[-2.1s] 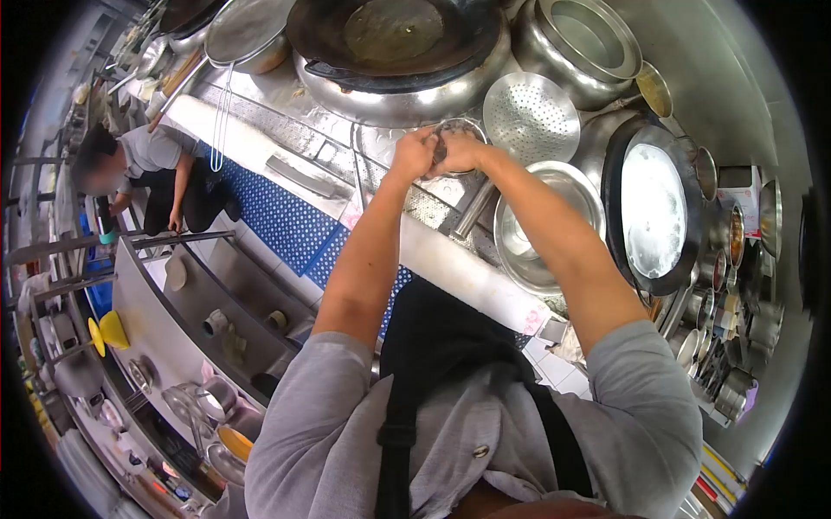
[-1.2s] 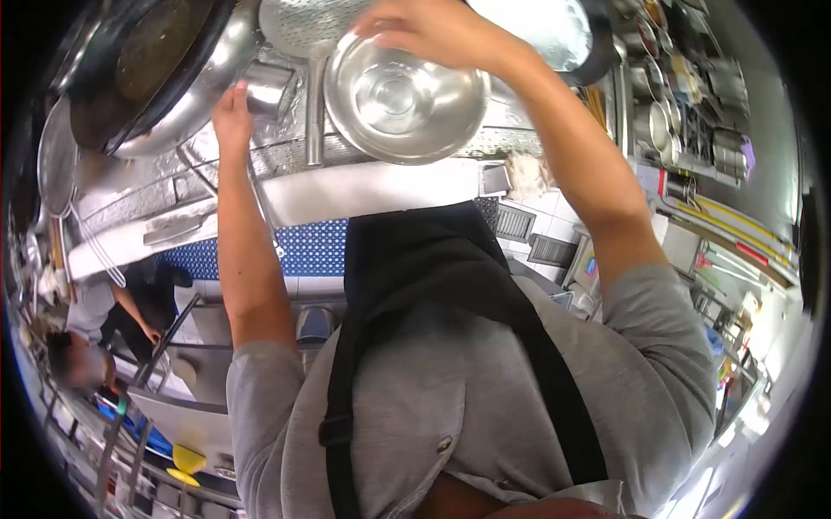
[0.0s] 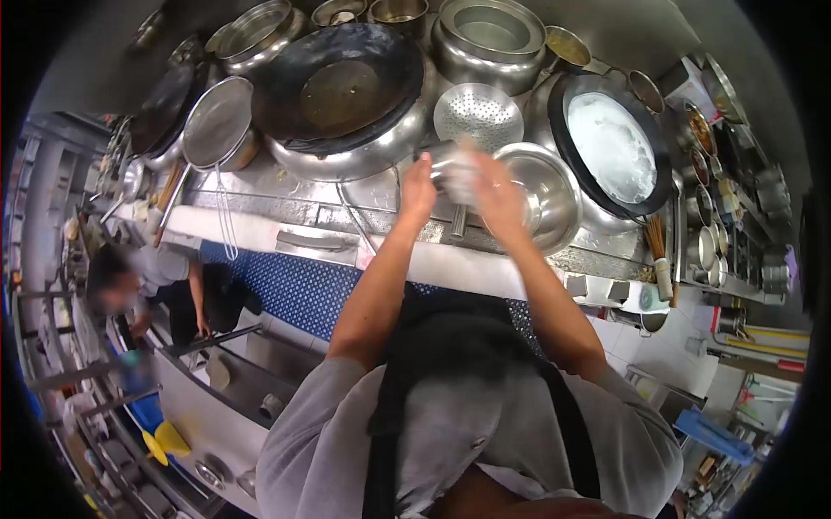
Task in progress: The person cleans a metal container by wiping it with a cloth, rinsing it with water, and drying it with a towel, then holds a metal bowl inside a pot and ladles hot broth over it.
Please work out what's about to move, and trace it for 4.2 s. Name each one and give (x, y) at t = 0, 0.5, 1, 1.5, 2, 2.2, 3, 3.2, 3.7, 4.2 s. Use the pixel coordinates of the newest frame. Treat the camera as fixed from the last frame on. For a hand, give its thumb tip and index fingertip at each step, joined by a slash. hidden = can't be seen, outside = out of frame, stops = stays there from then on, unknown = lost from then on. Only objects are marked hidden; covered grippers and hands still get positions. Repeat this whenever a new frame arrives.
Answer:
small steel cup: (441, 166) (422, 161) (474, 39) (489, 37) (519, 27) (503, 62) (476, 111) stops
off-white cleaning cloth: (462, 179) (411, 129) (489, 135) (561, 199) (555, 164) (549, 114) (460, 118) (472, 124) stops
left hand: (426, 155)/(432, 162) (395, 131)/(409, 148) (453, 19)/(458, 27) (484, 25)/(482, 28) (513, 36)/(513, 30) (496, 79)/(505, 74) (464, 115)/(461, 110) (461, 117)/(460, 104) (463, 106)/(462, 106) (463, 105)/(463, 102)
right hand: (477, 181)/(476, 159) (417, 125)/(403, 123) (503, 133)/(493, 120) (576, 206)/(570, 191) (568, 164)/(567, 151) (560, 113)/(559, 103) (459, 123)/(458, 124) (477, 132)/(477, 132) (469, 107)/(465, 108) (484, 131)/(480, 134)

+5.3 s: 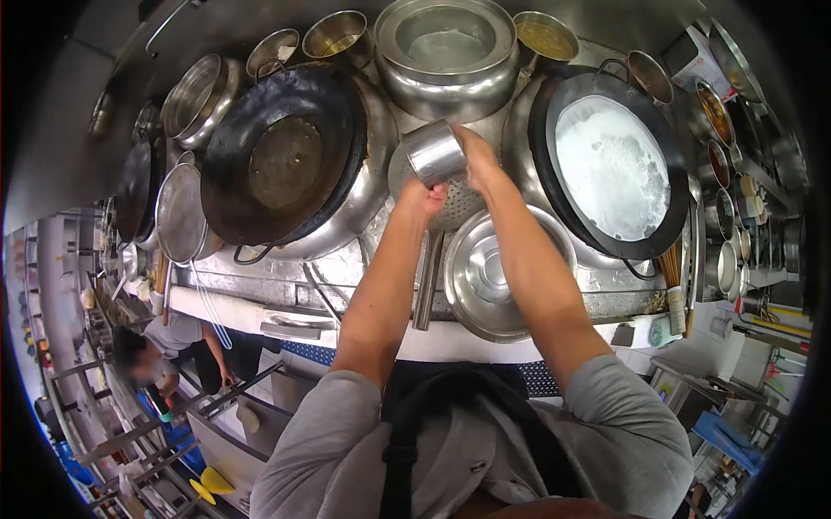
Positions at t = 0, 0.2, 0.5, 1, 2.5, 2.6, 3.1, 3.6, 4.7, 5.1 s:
small steel cup: (434, 153) (426, 140) (435, 158) (433, 168) (426, 140) (419, 135) (431, 157) (401, 116) (446, 41) (427, 37)
off-white cleaning cloth: (449, 152) (452, 148) (430, 129) (425, 148) hidden (459, 144) (426, 120) hidden (464, 169) (458, 142)
left hand: (430, 167)/(436, 161) (427, 166)/(435, 157) (434, 180)/(427, 169) (430, 185)/(430, 169) (432, 166)/(441, 156) (428, 162)/(434, 151) (430, 176)/(431, 183) (406, 129)/(418, 125) (425, 42)/(426, 42) (398, 43)/(394, 40)
right hand: (455, 126)/(443, 136) (444, 150)/(457, 134) (424, 130)/(431, 133) (423, 145)/(427, 127) (457, 124)/(439, 134) (454, 140)/(438, 150) (424, 108)/(427, 115) (431, 133)/(439, 134) (467, 176)/(474, 158) (472, 119)/(462, 124)

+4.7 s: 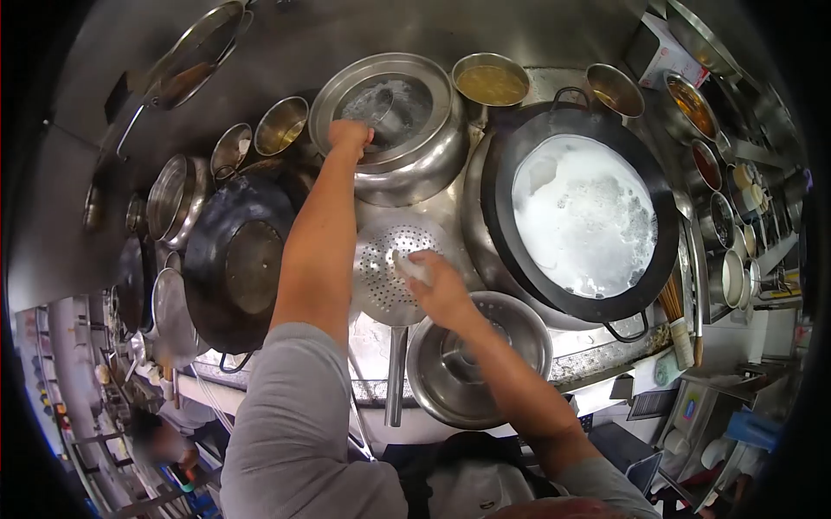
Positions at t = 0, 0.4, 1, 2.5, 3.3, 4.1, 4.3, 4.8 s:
small steel cup: (383, 117) (344, 134) (331, 219) (280, 426) outside (748, 402) (766, 403) (778, 388)
off-white cleaning cloth: (410, 267) (404, 236) (401, 237) (424, 253) (598, 402) (598, 402) (598, 402) hidden
left hand: (361, 124)/(363, 123) (315, 149)/(311, 145) (320, 237)/(311, 223) (308, 439)/(312, 450) outside (757, 405)/(747, 386) unknown
right hand: (410, 280)/(417, 257) (408, 214)/(402, 218) (381, 232)/(381, 225) (443, 268)/(424, 256) (615, 510)/(636, 484) (748, 420)/(746, 416) (756, 427)/(757, 419) (726, 439)/(727, 436)

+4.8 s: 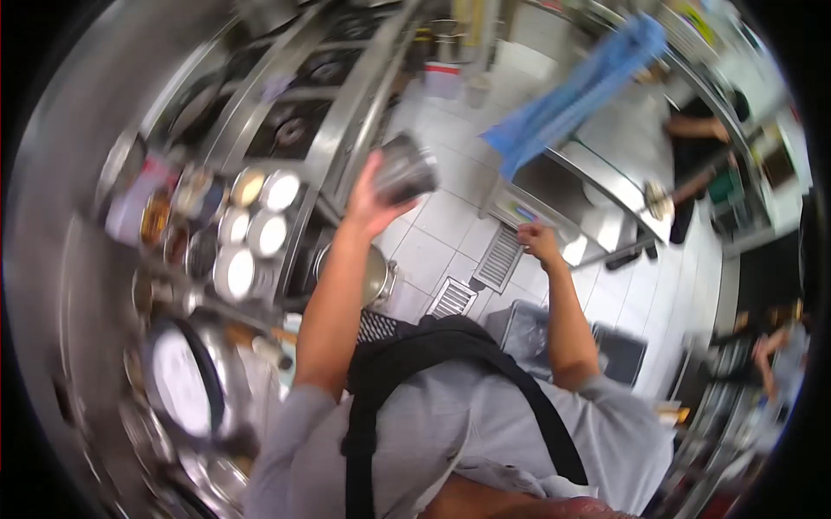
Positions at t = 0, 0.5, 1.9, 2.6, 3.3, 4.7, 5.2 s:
small steel cup: (404, 170) (414, 174) (463, 57) (464, 50) (456, 49) (469, 26) (490, 20)
blue towel: (574, 99) (590, 93) (564, 48) (574, 54) (574, 41) (578, 62) (570, 47)
left hand: (374, 153)/(401, 159) (393, 158)/(412, 167) (456, 56)/(447, 48) (456, 58)/(467, 53) (466, 41)/(469, 38) (474, 44)/(476, 36) (486, 46)/(490, 32)
right hand: (521, 235)/(519, 230) (561, 145)/(557, 140) (488, 70)/(483, 66) (482, 56)/(476, 52) (478, 49)/(485, 20) (482, 43)/(493, 25) (467, 68)/(477, 34)

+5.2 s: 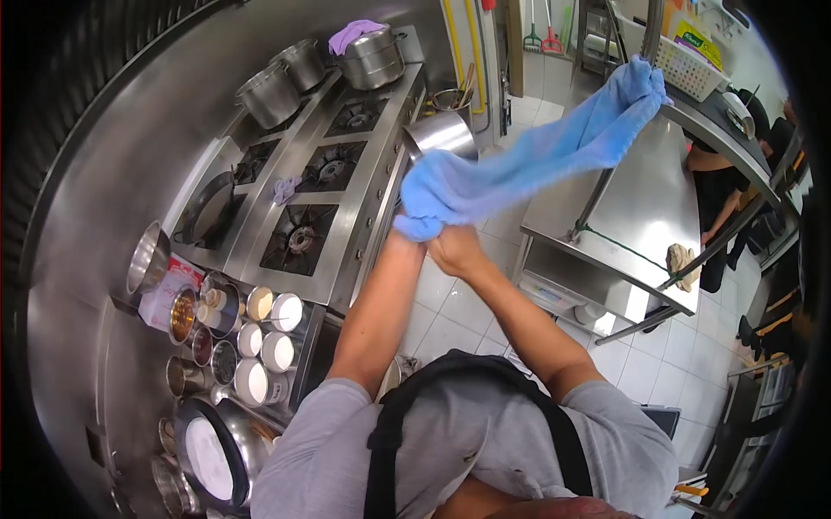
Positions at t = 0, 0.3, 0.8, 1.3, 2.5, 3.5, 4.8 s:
small steel cup: (440, 139) (455, 174) (494, 156) (458, 173) outside outside outside
blue towel: (539, 158) (566, 142) (581, 165) (574, 163) hidden hidden hidden
left hand: (440, 177)/(444, 156) (449, 177)/(453, 165) (454, 163)/(466, 131) (464, 200)/(460, 183) outside outside outside
right hand: (413, 222)/(421, 172) (449, 132)/(438, 129) (478, 168)/(478, 171) (477, 186)/(484, 164) outside outside outside

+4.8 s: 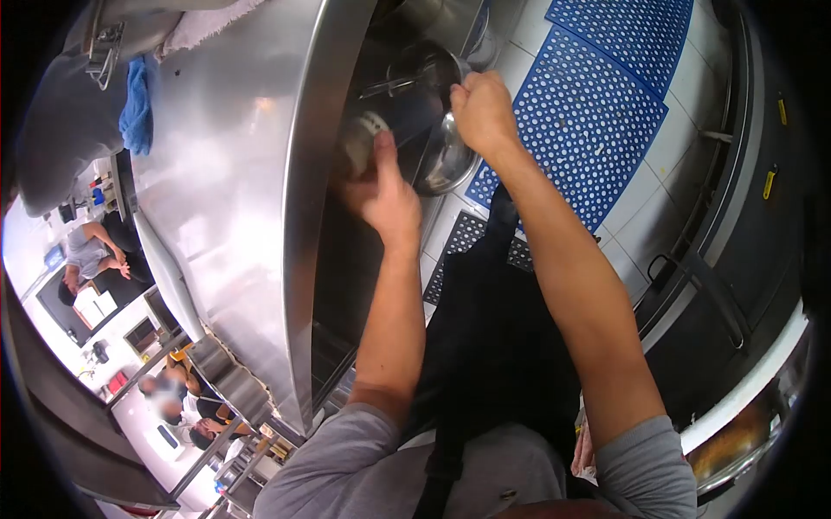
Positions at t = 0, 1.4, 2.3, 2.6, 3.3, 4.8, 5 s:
large steel bowl with scorched golden underside: (734, 445) (734, 445) (722, 478) hidden outside (681, 508) (678, 516)
left hand: (385, 139)/(349, 133) (732, 435)/(749, 416) unknown
right hand: (455, 87)/(465, 88) outside outside outside outside outside outside

